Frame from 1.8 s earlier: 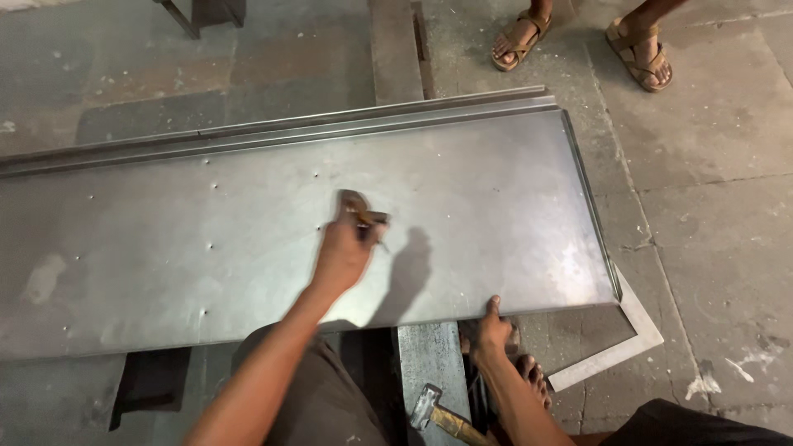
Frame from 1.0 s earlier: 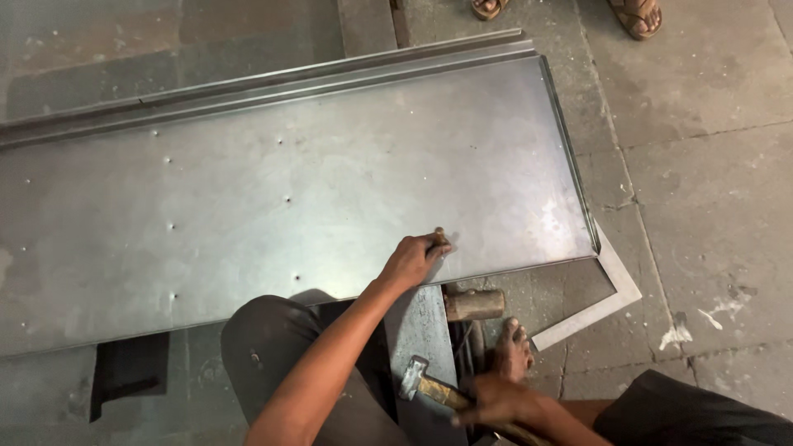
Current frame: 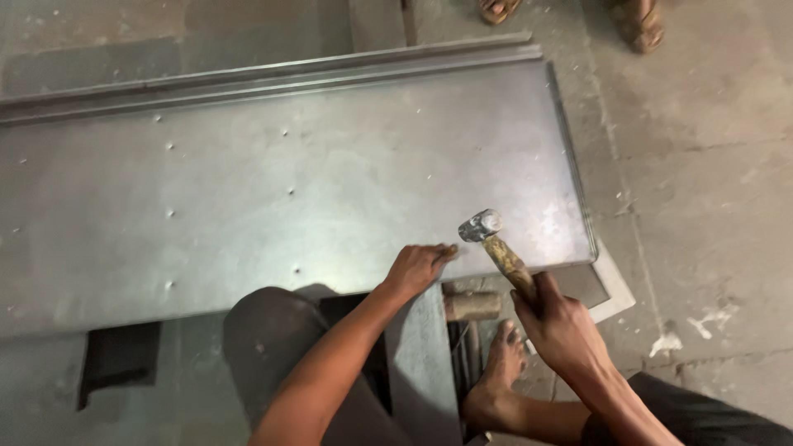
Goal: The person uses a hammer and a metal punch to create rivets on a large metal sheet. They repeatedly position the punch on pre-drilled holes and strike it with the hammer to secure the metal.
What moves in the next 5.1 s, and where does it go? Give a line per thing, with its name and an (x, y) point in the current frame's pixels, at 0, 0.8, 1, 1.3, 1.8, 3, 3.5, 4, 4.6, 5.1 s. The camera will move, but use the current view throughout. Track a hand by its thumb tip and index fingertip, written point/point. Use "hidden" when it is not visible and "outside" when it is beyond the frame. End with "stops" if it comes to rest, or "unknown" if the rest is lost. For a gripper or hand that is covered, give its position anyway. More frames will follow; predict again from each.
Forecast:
small brass-colored metal punch: (447, 251) (451, 253) (449, 253) (445, 254) (445, 243) (426, 163) (437, 168) stops
heavy hammer with worn yellowish handle: (508, 263) (523, 280) (514, 274) (493, 274) (509, 263) (526, 228) (630, 169) (631, 177) (475, 171) (485, 167)
left hand: (453, 253)/(454, 247) (456, 255)/(457, 249) (454, 255)/(454, 248) (447, 259)/(450, 245) (461, 252)/(450, 252) (437, 175)/(433, 178) (441, 177)/(435, 180) (445, 178)/(438, 180) stops
right hand: (526, 292)/(536, 288) (528, 302)/(533, 300) (520, 308)/(533, 301) (505, 307)/(516, 300) (508, 292)/(517, 288) (519, 265)/(536, 276) (550, 184)/(549, 185) (530, 184)/(543, 181) (498, 200)/(513, 196) (496, 207)/(511, 202)

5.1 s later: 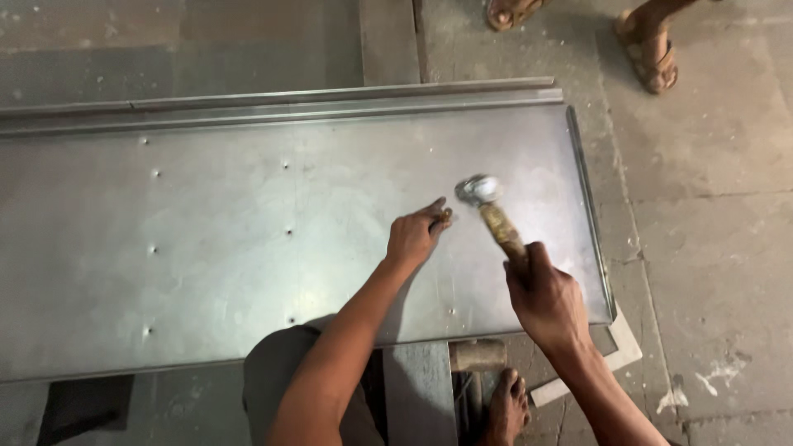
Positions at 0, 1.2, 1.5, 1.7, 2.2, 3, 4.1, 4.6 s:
small brass-colored metal punch: (444, 217) (422, 165) (430, 139) (427, 137) (435, 141) (436, 141) (428, 148) (424, 152)
heavy hammer with worn yellowish handle: (502, 232) (513, 300) (514, 298) (518, 282) (674, 169) (496, 115) (468, 153) (538, 187)
left hand: (448, 224)/(445, 219) (432, 167)/(425, 168) (441, 143)/(433, 140) (435, 149)/(428, 149) (438, 153)/(431, 156) (437, 152)/(433, 148) (431, 155)/(428, 152) (435, 155)/(424, 144)
right hand: (507, 267)/(524, 263) (500, 321)/(511, 330) (501, 319)/(512, 325) (502, 306)/(514, 310) (584, 157)/(593, 159) (507, 163)/(526, 151) (483, 177)/(496, 167) (526, 227)/(539, 231)

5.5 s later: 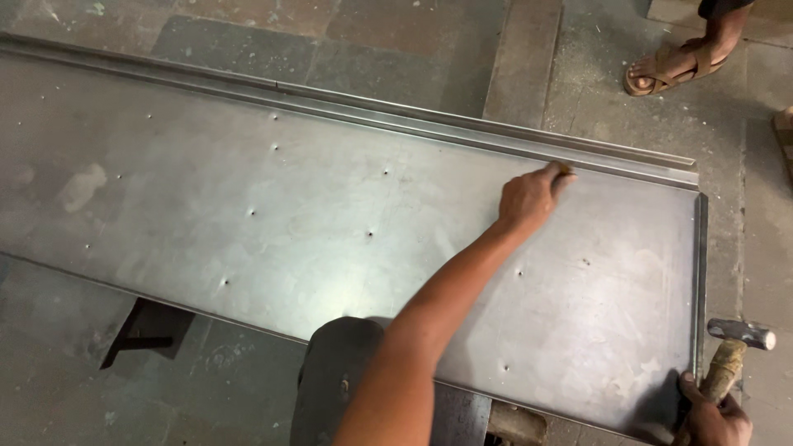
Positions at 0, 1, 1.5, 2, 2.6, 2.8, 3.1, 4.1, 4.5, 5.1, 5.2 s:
large steel sheet with folded edges: (365, 233) (372, 236) (328, 226) (283, 215) (270, 210) (262, 221) (274, 223) (325, 244) stops
small brass-colored metal punch: (561, 171) (291, 322) (249, 300) (202, 252) (518, 254) (502, 262) (485, 270) (500, 341) (511, 354) (508, 357) (506, 360)
heavy hammer with worn yellowish handle: (722, 372) (752, 389) (661, 377) (589, 355) (579, 341) (555, 342) (551, 338) (629, 342) outside (580, 424) (591, 423)
left hand: (573, 178)/(564, 174) (296, 324)/(290, 333) (256, 301)/(248, 311) (214, 245)/(223, 254) (536, 268)/(522, 244) (513, 266)/(509, 257) (500, 280)/(490, 271) (509, 350)/(503, 339) (512, 356)/(512, 347) stops
right hand: (685, 377)/(696, 386) (702, 382)/(709, 392) (629, 375)/(631, 381) (564, 349)/(564, 351) (547, 344)/(550, 340) (527, 348)/(532, 347) (518, 344)/(527, 348) (611, 362)/(631, 369) outside outside outside

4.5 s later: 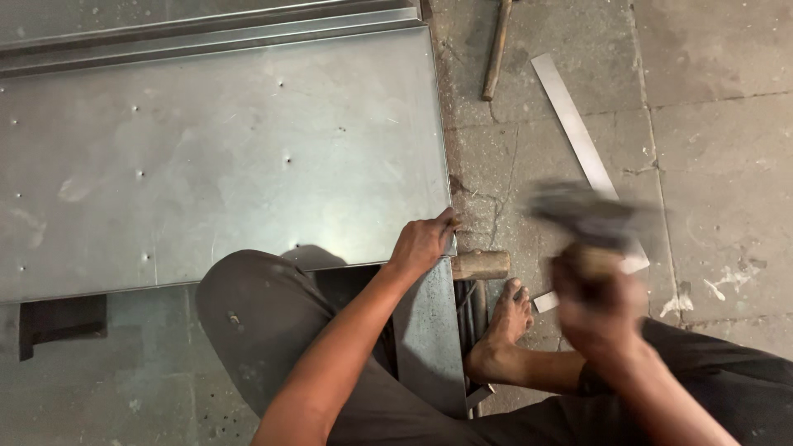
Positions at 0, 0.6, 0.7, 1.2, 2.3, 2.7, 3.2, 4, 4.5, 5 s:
large steel sheet with folded edges: (204, 164) (204, 164) (204, 164) (204, 164) (190, 172) (205, 166) (211, 166) (202, 157) stops
small brass-colored metal punch: (452, 223) (451, 226) (450, 230) (446, 223) (455, 225) (457, 236) (421, 118) (432, 121) (444, 134) (439, 136)
heavy hammer with worn yellowish handle: (592, 248) (511, 253) (519, 248) (538, 235) (476, 204) (481, 207) (477, 208) (574, 112) (538, 104) (557, 110)
left hand: (452, 223)/(452, 216) (452, 229)/(455, 216) (452, 227)/(454, 216) (447, 225)/(448, 216) (463, 234)/(451, 229) (466, 242)/(459, 230) (431, 119)/(425, 119) (443, 129)/(439, 126) (444, 137)/(445, 134) (445, 133)/(440, 134)
right hand: (550, 258)/(568, 241) (518, 274)/(536, 264) (528, 273)/(548, 265) (534, 265)/(556, 252) (456, 211)/(464, 207) (453, 221)/(465, 217) (450, 223)/(466, 213) (548, 153)/(574, 151) (536, 145)/(557, 136) (532, 142)/(557, 132)

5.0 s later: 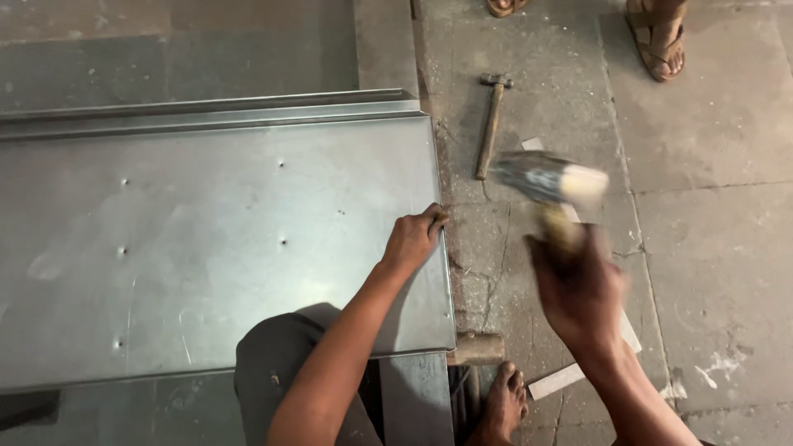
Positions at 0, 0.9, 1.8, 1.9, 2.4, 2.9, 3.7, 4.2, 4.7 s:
small brass-colored metal punch: (440, 219) (438, 223) (437, 219) (423, 197) (427, 121) (425, 126) (438, 133) (434, 137) (434, 147)
heavy hammer with worn yellowish handle: (559, 223) (494, 249) (469, 282) (467, 281) (467, 276) (478, 258) (633, 81) (559, 132) (479, 147)
left hand: (446, 218)/(441, 217) (442, 223)/(437, 219) (444, 222)/(437, 220) (435, 193)/(431, 192) (438, 132)/(427, 126) (433, 140)/(426, 137) (439, 143)/(433, 143) (436, 143)/(429, 144) (437, 150)/(428, 151)
right hand: (536, 251)/(559, 242) (494, 265)/(505, 256) (445, 295)/(463, 286) (444, 294)/(461, 287) (445, 295)/(460, 289) (461, 272)/(476, 267) (549, 123)/(569, 126) (501, 141)/(521, 121) (498, 168)/(505, 150)

